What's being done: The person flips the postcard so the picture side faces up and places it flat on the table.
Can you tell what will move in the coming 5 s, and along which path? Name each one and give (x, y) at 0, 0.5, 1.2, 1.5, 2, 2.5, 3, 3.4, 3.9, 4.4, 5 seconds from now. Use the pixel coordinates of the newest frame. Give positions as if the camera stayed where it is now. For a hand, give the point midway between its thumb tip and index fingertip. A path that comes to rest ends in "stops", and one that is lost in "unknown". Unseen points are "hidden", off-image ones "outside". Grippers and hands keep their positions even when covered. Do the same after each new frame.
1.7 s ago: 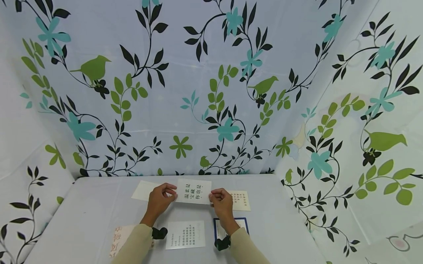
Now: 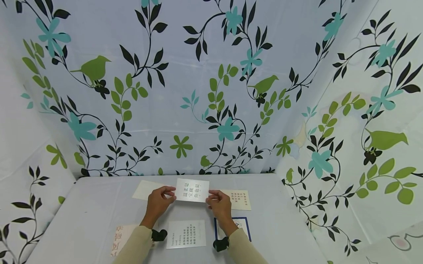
white postcard with large dark characters: (192, 190) (191, 191) (190, 194) (190, 195) (190, 198) stops
left hand: (172, 192) (172, 195) (171, 198) (170, 200) (170, 202) (169, 202) (169, 203) (165, 200) (158, 200) (153, 198) (146, 196)
right hand: (205, 195) (203, 198) (202, 200) (202, 201) (202, 204) (202, 204) (204, 204) (200, 200) (193, 200) (185, 199) (177, 199)

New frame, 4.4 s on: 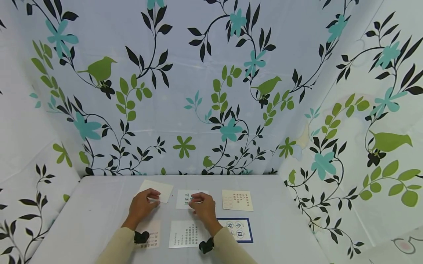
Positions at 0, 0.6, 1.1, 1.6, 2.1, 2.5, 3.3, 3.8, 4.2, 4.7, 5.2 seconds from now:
dark green postcard with cream back: (155, 191) (155, 191) (155, 191) (155, 191) (155, 191) (155, 192) (155, 196) (155, 197) (155, 198) (154, 198) (153, 202)
left hand: (156, 198) (149, 195) (141, 195) (137, 195) (137, 193) (137, 193) (133, 196) stops
right hand: (188, 199) (180, 199) (175, 199) (170, 198) (165, 199) (163, 198) (167, 198) (166, 198) (166, 198) (167, 197) (165, 201)

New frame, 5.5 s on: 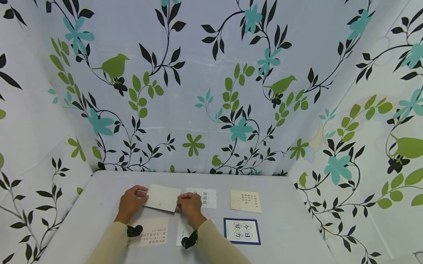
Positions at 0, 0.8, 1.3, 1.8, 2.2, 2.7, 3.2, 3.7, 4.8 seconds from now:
dark green postcard with cream back: (163, 198) (162, 196) (162, 195) (163, 194) (163, 192) stops

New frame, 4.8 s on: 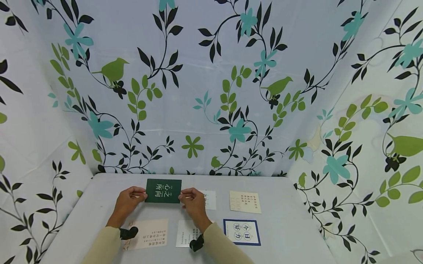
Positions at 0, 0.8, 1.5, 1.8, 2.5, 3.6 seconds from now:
left hand: (143, 193) (142, 196) (139, 199) (138, 200) (142, 194) (168, 203)

